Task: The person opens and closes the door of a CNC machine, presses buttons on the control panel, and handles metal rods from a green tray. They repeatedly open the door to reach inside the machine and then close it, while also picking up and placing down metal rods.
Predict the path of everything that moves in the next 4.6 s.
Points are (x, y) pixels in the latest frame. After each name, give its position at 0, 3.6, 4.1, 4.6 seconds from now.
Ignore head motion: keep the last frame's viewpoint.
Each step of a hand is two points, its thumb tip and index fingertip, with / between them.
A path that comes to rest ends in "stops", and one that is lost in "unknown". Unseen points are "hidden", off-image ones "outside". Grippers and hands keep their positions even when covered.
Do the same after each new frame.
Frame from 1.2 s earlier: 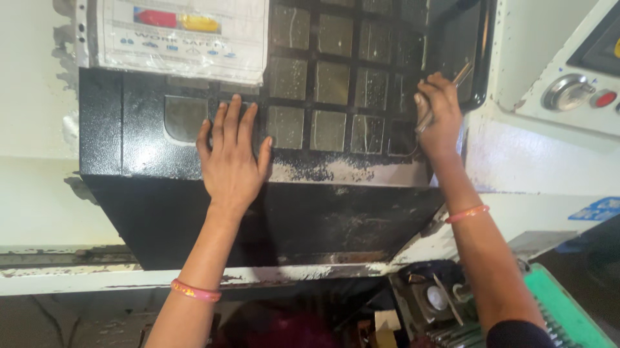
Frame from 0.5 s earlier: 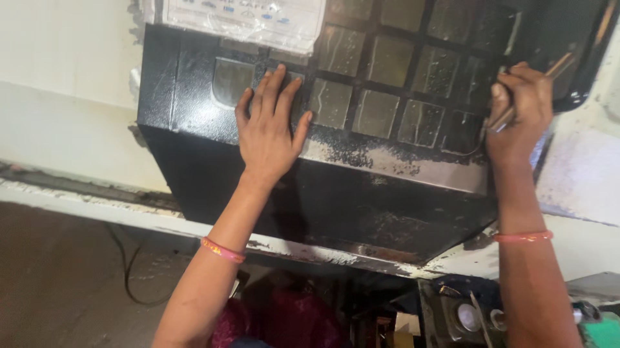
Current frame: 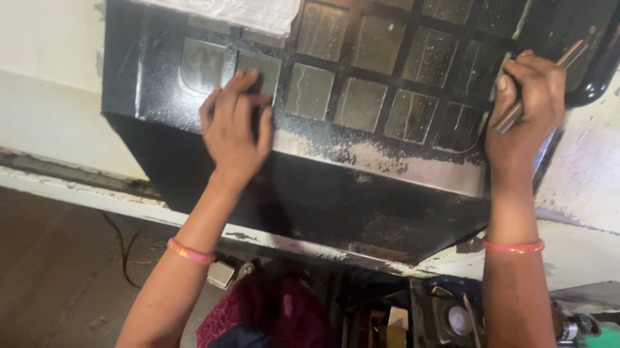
metal rod: (540, 87) (518, 123) (539, 114) (564, 108)
left hand: (267, 110)/(262, 96) (269, 128)/(272, 104) (270, 130)/(274, 106) (275, 132)/(278, 106)
right hand: (507, 79)/(506, 71) (517, 91)/(510, 90) (525, 94)/(521, 94) (543, 89)/(537, 90)

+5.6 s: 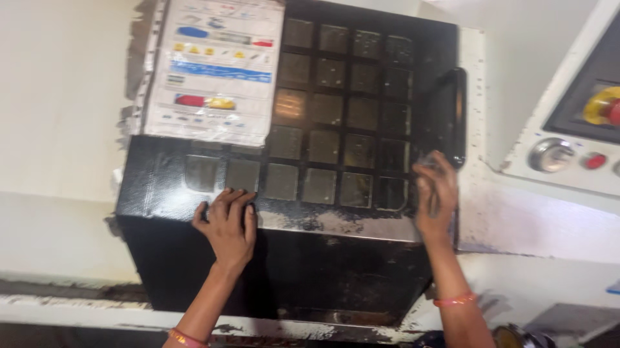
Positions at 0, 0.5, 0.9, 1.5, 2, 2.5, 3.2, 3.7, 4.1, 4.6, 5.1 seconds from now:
black sliding machine door with grid window: (302, 164) (302, 164) (302, 164) (302, 164) (302, 164) (302, 164) (302, 164) (274, 153) (236, 149) (185, 137) (160, 145)
metal rod: (433, 191) (426, 198) (443, 216) (448, 215) (449, 224) (448, 221) (449, 227) (448, 307) (421, 334) (452, 289) (343, 175)
left hand: (251, 208)/(251, 194) (374, 173)/(375, 153) (444, 152)/(431, 120) (440, 152)/(433, 128) (431, 155)/(433, 141) (427, 161)/(432, 138) (428, 169)/(432, 141) (428, 159)/(415, 139) (401, 137)/(383, 129) (353, 125)/(337, 123) (305, 140)/(298, 147)
right hand: (421, 178)/(416, 169) (416, 184)/(407, 176) (443, 193)/(423, 190) (460, 199)/(433, 202) (461, 202)/(434, 203) (454, 197)/(430, 201) (455, 205)/(434, 206) (439, 289)/(425, 294) (413, 320)/(404, 329) (419, 275)/(408, 286) (341, 162)/(334, 169)

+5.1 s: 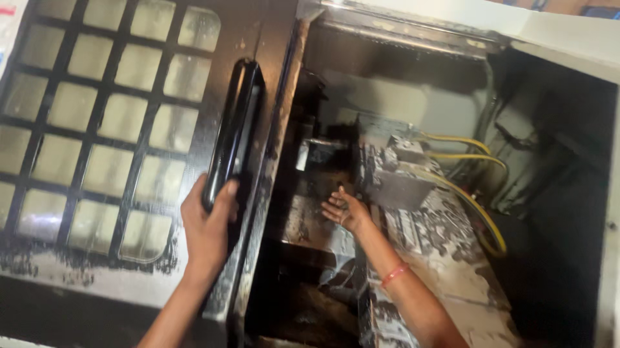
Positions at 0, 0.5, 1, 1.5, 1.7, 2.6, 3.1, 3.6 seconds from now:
black sliding machine door with grid window: (58, 184) (112, 201) (83, 207) (95, 217) (103, 214) (119, 209) (121, 214) (115, 219)
metal rod: (345, 203) (337, 178) (330, 158) (317, 165) (314, 167) (320, 179) (321, 167) (320, 168)
left hand: (234, 184)/(232, 190) (224, 236)/(221, 232) (227, 242)/(222, 240) (236, 235)/(232, 234) (244, 229)/(239, 226) (269, 206)/(263, 201) (266, 205)/(261, 199) (260, 216)/(255, 210)
right hand: (342, 187)/(334, 194) (321, 157)/(321, 161) (360, 155)/(342, 160) (344, 152)/(330, 159) (334, 156)/(326, 162) (320, 175)/(341, 163) (339, 164)/(332, 166) (319, 170)/(340, 162)

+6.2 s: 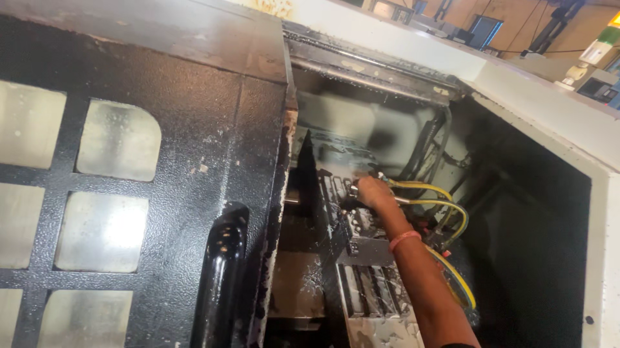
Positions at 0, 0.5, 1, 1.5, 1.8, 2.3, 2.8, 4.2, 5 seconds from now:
metal rod: (380, 197) (366, 194) (348, 188) (373, 227) (473, 343) outside outside outside outside
right hand: (359, 196)/(361, 192) (351, 198)/(351, 195) (330, 192)/(327, 186) (352, 220)/(349, 203) (429, 327)/(429, 305) outside outside outside outside

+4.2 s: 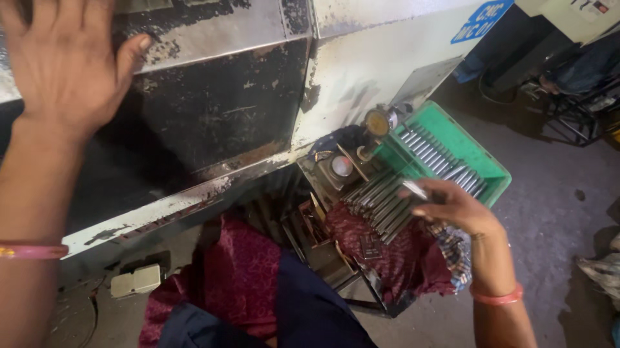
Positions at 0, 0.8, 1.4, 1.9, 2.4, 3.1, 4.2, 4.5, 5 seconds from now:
metal rod: (422, 192) (366, 225) (353, 232) (366, 182) (355, 156) (358, 153) stops
left hand: (133, 59)/(103, 10) (148, 66)/(123, 33) (153, 71)/(128, 50) (142, 56)/(112, 44) (149, 54)/(119, 36) (143, 52)/(120, 46) (144, 52)/(117, 50) stops
right hand: (408, 215)/(399, 203) (354, 228)/(353, 218) (361, 235)/(351, 223) (353, 188)/(360, 175) (350, 167)/(357, 153) (350, 164)/(357, 152) stops

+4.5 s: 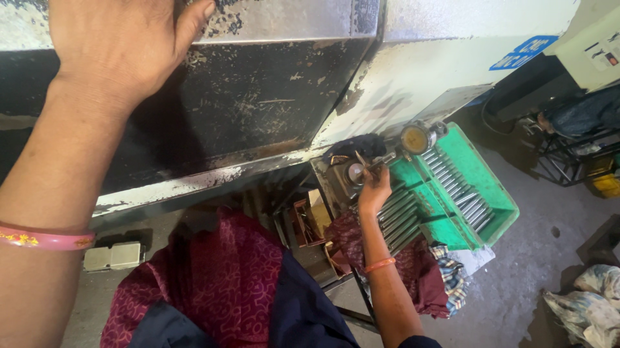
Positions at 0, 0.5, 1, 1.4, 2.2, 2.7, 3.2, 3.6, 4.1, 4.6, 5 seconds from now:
metal rod: (378, 160) (378, 160) (377, 160) (377, 161) (371, 254) (372, 238) (280, 209) (269, 214) (273, 213) (323, 214) (392, 236)
small dark metal gauge: hidden hidden hidden hidden hidden hidden (263, 203) (250, 206) (260, 207) (249, 205) (309, 232)
right hand: (366, 172)/(377, 162) (366, 171)/(378, 162) (366, 170)/(377, 162) (366, 171)/(375, 162) (366, 259)/(375, 253) (360, 247)/(365, 245) (271, 222)/(271, 213) (270, 224)/(261, 221) (275, 224)/(264, 222) (329, 226)/(322, 223) (390, 244)/(393, 242)

